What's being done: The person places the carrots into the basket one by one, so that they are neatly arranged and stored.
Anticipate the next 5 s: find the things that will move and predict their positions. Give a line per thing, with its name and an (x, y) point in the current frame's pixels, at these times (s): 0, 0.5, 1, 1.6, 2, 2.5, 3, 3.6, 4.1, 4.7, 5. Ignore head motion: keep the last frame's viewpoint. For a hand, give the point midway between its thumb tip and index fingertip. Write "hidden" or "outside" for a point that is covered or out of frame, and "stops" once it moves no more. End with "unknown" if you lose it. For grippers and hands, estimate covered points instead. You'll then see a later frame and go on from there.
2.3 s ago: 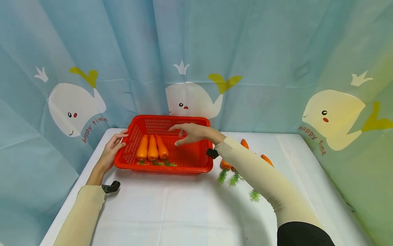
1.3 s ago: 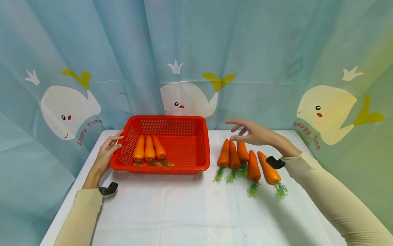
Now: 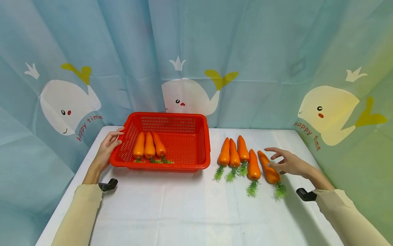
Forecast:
orange toy carrot with green leaves: (269, 169) (270, 170) (269, 168) (269, 168) (270, 168) (271, 156) (272, 142) (257, 133) (224, 123) (187, 129) (174, 137)
right hand: (274, 158) (272, 163) (270, 163) (270, 163) (271, 161) (275, 150) (279, 136) (264, 127) (231, 118) (191, 124) (176, 133)

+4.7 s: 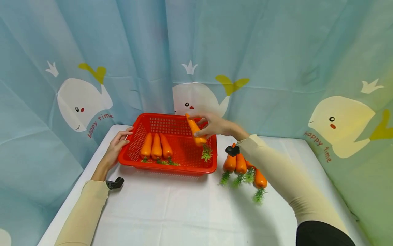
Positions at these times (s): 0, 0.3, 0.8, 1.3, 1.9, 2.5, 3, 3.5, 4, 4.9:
orange toy carrot with green leaves: (196, 132) (182, 139) (176, 144) (175, 147) stops
right hand: (199, 128) (184, 135) (179, 139) (177, 142) (177, 143) (177, 145) (180, 142) (191, 132) (222, 133) (281, 149)

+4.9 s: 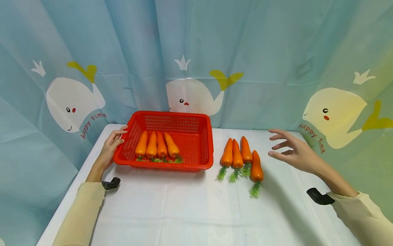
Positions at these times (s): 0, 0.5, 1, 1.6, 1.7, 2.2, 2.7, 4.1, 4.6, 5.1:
orange toy carrot with green leaves: (257, 167) (257, 167) (257, 167) (257, 167) (257, 167) (257, 167) (257, 166) (268, 160) (276, 142) (277, 133)
right hand: (277, 143) (282, 148) (277, 149) (265, 154) (264, 155) (261, 159) (260, 160) (272, 153) (282, 135) (284, 127)

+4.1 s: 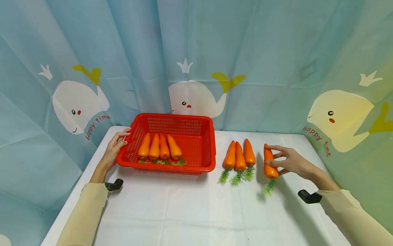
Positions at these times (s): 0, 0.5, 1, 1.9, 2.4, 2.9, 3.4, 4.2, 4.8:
orange toy carrot with green leaves: (270, 163) (277, 144) (277, 135) (251, 126) (217, 125) (195, 132) (184, 141) (183, 147) (183, 148)
right hand: (275, 156) (285, 138) (287, 130) (257, 120) (221, 120) (197, 127) (185, 135) (185, 141) (184, 142)

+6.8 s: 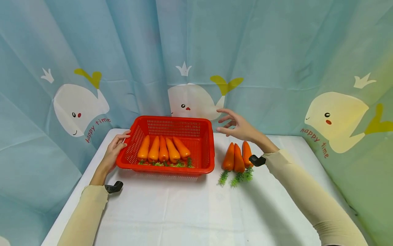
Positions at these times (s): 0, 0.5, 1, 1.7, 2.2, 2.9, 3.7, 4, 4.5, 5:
orange toy carrot with green leaves: (247, 155) (247, 155) (247, 155) (248, 155) (248, 155) (249, 154) (253, 140) (250, 131) (241, 122) (222, 121)
right hand: (225, 120) (248, 127) (254, 138) (253, 150) (252, 150) (254, 149) (258, 137) (258, 128) (249, 120) (229, 118)

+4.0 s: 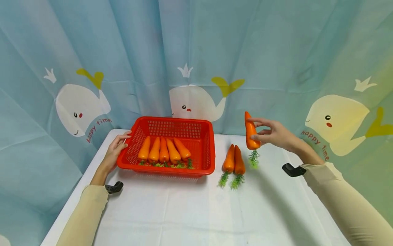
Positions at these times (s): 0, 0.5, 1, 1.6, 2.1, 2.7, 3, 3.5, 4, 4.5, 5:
orange toy carrot with green leaves: (251, 133) (242, 123) (223, 122) (184, 126) (158, 135) (150, 143) stops
right hand: (258, 130) (250, 121) (230, 120) (188, 124) (163, 132) (155, 138) (154, 139) (154, 140) (155, 139) (169, 130) (194, 125)

